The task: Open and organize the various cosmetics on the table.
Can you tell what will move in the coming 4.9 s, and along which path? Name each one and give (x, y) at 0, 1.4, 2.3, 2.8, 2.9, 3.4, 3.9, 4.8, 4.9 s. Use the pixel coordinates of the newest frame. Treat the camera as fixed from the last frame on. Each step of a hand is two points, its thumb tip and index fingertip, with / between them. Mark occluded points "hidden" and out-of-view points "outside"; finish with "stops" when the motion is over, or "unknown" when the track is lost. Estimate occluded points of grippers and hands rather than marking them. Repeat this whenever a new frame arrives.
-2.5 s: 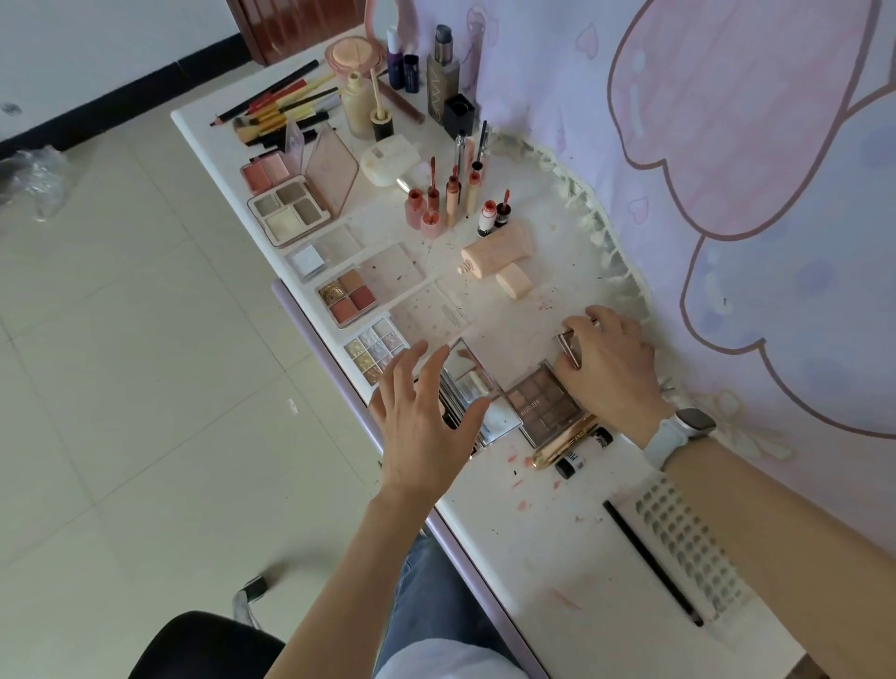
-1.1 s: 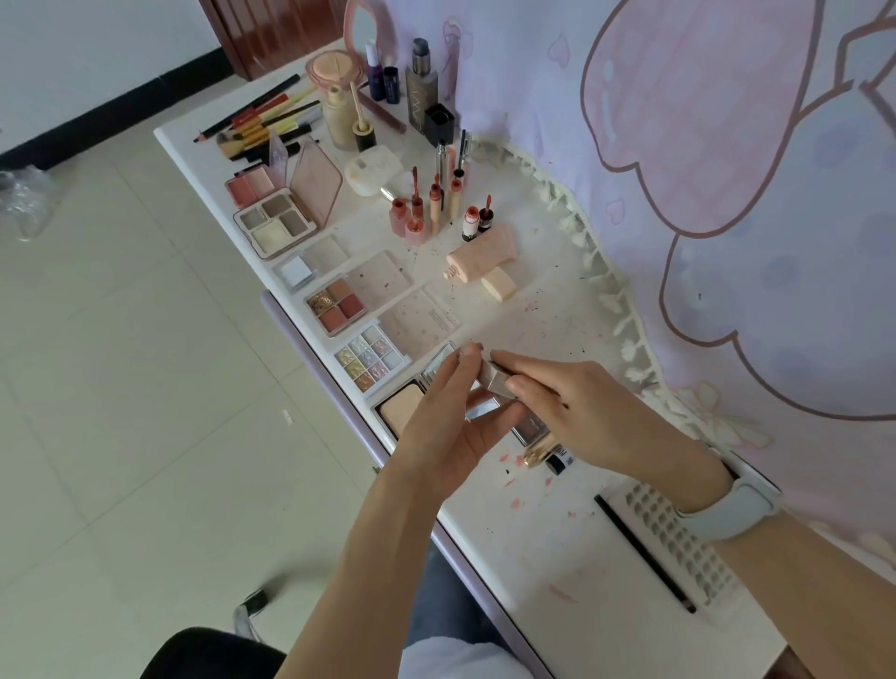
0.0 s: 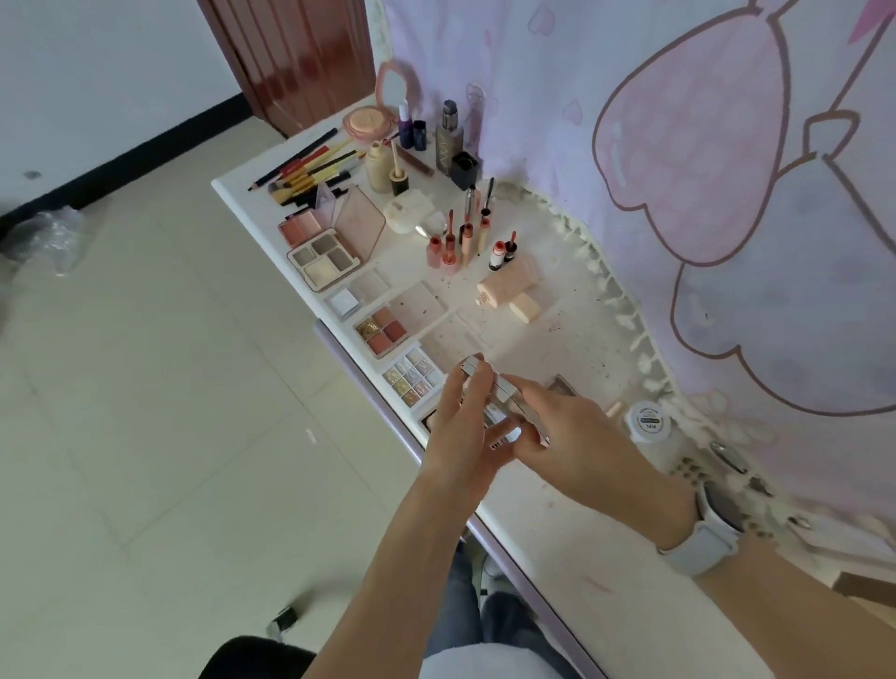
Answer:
small silver mirrored powder compact: (496, 388) (558, 511) (543, 490) (541, 488) (540, 501) stops
nine-pan brown eyeshadow palette: (559, 388) (559, 388) (552, 393) (582, 357) (593, 363) (506, 459) (514, 528) (569, 563) (573, 558)
left hand: (494, 362)/(509, 363) (544, 547)/(537, 498) (530, 528)/(519, 488) (527, 526)/(518, 482) (529, 524)/(517, 479) (506, 494)/(511, 451) (510, 532)/(527, 520) (550, 547)/(537, 534) (581, 576)/(538, 528)
right hand: (510, 417)/(488, 359) (576, 486)/(599, 499) (549, 418)/(556, 376) (569, 384)/(576, 336) (595, 378)/(581, 343) (519, 518)/(507, 456) (540, 577)/(509, 528) (622, 529)/(602, 507) (628, 523)/(607, 499)

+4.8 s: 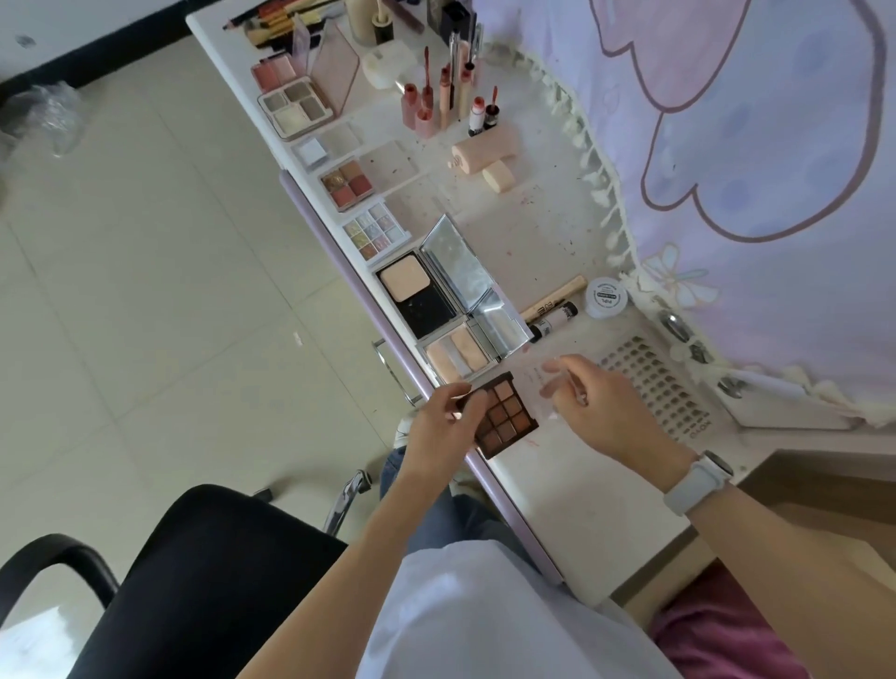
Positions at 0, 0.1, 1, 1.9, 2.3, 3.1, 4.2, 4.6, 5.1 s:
gold mascara tube: (563, 293) (563, 293) (553, 299) (513, 180) (502, 200) (496, 212) (494, 204) (504, 183) (553, 159)
gold-capped mascara wand: (532, 312) (532, 312) (530, 313) (461, 231) (461, 225) (455, 210) (448, 197) (434, 177) (376, 147)
left hand: (481, 390)/(475, 386) (508, 420)/(476, 381) (468, 376)/(460, 354) (478, 247)/(451, 204) (456, 218)/(465, 244) (462, 199)/(448, 215) (445, 177)/(450, 221) (433, 156)/(428, 209) (370, 135)/(372, 175)
right hand: (554, 381)/(540, 364) (562, 377)/(547, 360) (544, 294)/(533, 275) (504, 179)/(512, 169) (501, 163)/(503, 186) (493, 207)/(498, 215) (500, 204)/(498, 195) (508, 186)/(506, 174) (546, 164)/(548, 158)

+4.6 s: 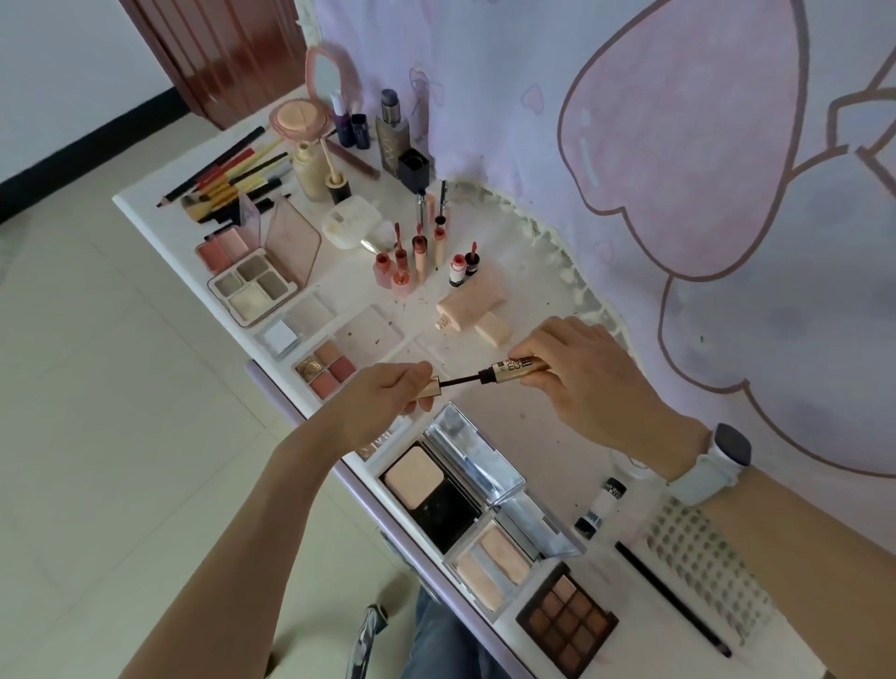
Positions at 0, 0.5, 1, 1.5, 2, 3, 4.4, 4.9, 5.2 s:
gold mascara tube: (515, 368) (561, 329) (553, 348) stops
gold-capped mascara wand: (438, 385) (362, 355) (477, 326) (505, 343) (508, 347) stops
white lip tint tube: (605, 500) (605, 500) (605, 500) (605, 500) (605, 500) (586, 496) (561, 488) (537, 423) (521, 376)
black lip tint applicator cap: (588, 524) (588, 524) (588, 524) (588, 524) (588, 524) (575, 512) (531, 501) (486, 435) (455, 396)
left hand: (432, 358)/(433, 408) (351, 334)/(360, 378) (464, 332)/(463, 327) (501, 353)/(492, 342) (509, 357)/(491, 347) (497, 411)/(495, 395) (535, 482)/(542, 495) (502, 431)/(501, 424) (467, 400)/(473, 391)
right hand: (521, 374)/(515, 358) (555, 335)/(555, 328) (544, 349)/(544, 347) (542, 353)/(547, 343) (540, 350)/(547, 337) (626, 497)/(589, 489) (560, 477)/(523, 451) (540, 418)/(507, 395) (526, 372)/(499, 361)

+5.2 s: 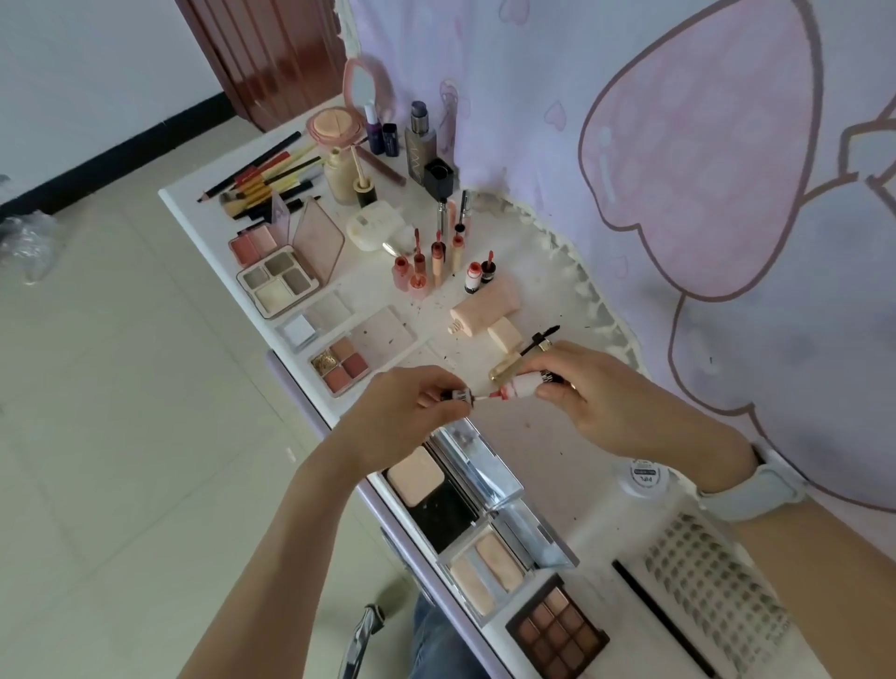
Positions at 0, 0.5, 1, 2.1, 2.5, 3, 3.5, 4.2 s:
white lip tint tube: (525, 384) (485, 289) (439, 299) stops
black lip tint applicator cap: (458, 398) (405, 301) (412, 304) stops
black eyeliner pen: (665, 620) (665, 620) (665, 620) (665, 620) (665, 620) (652, 602) (704, 614) (627, 595)
left hand: (469, 403)/(476, 394) (412, 309)/(406, 302) (414, 308)/(408, 296) (470, 439)/(460, 418) (557, 592)/(547, 560) (564, 619)/(556, 585) (580, 632)/(582, 595) (599, 626)/(598, 619)
right hand: (530, 380)/(505, 368) (481, 297)/(485, 294) (436, 302)/(446, 298) (619, 493)/(600, 476) (674, 662)/(687, 650) (665, 664)/(681, 648) (701, 620)/(708, 626) (643, 580)/(643, 601)

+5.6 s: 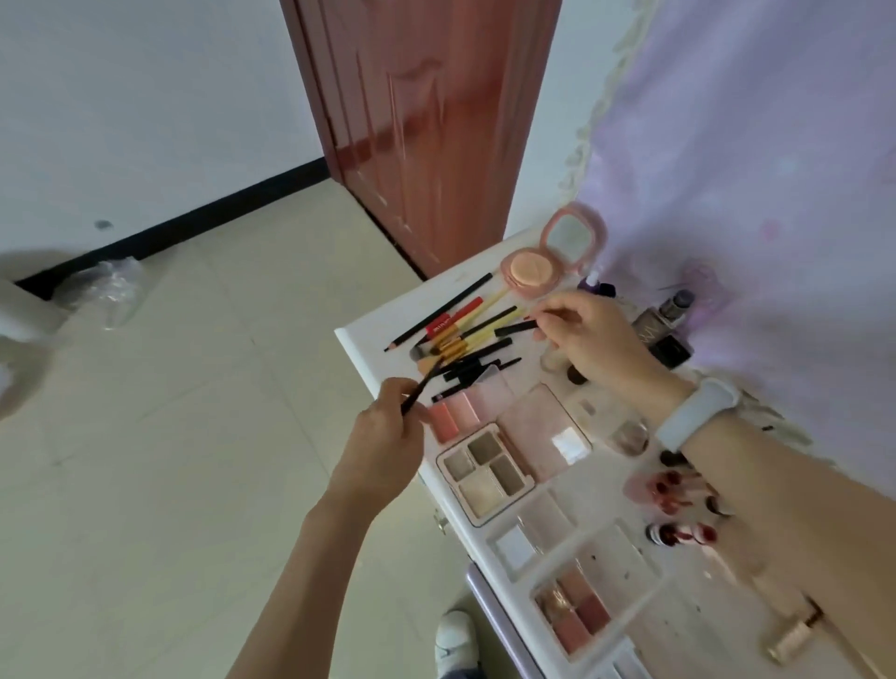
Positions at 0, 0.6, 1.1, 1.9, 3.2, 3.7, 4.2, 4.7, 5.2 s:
black eyeliner pen: (419, 388) (464, 347) (452, 360) (468, 357) hidden hidden hidden hidden hidden
black eyeliner cap: (515, 328) (504, 298) (477, 332) hidden hidden hidden hidden hidden hidden
left hand: (411, 403)/(423, 390) (453, 352)/(452, 347) (437, 377)/(437, 363) (478, 406)/(483, 384) outside outside outside outside outside
right hand: (539, 312)/(526, 313) (526, 290)/(509, 286) (489, 315)/(477, 317) (600, 311)/(581, 309) outside outside outside outside outside

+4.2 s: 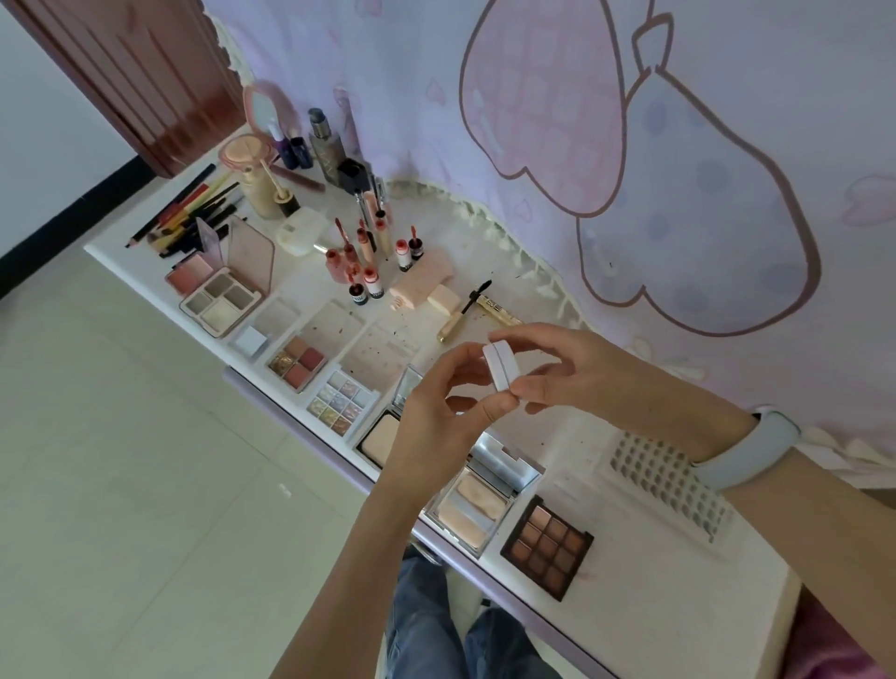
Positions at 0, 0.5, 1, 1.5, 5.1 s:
small round concealer pot: (505, 364) (504, 358) (523, 354) (527, 382) (639, 464)
clear round concealer lid: (494, 368) (481, 364) (458, 337) (482, 364) (602, 458)
clear false eyelash box: (669, 486) (669, 486) (669, 486) (669, 486) (773, 609)
left hand: (518, 389)/(499, 345) (496, 382)/(483, 344) (471, 360)/(457, 312) (482, 383)/(487, 337) (866, 653)/(725, 525)
right hand: (501, 375)/(481, 337) (493, 349)/(477, 332) (515, 355)/(521, 328) (519, 403)/(522, 352) (814, 657)/(747, 565)

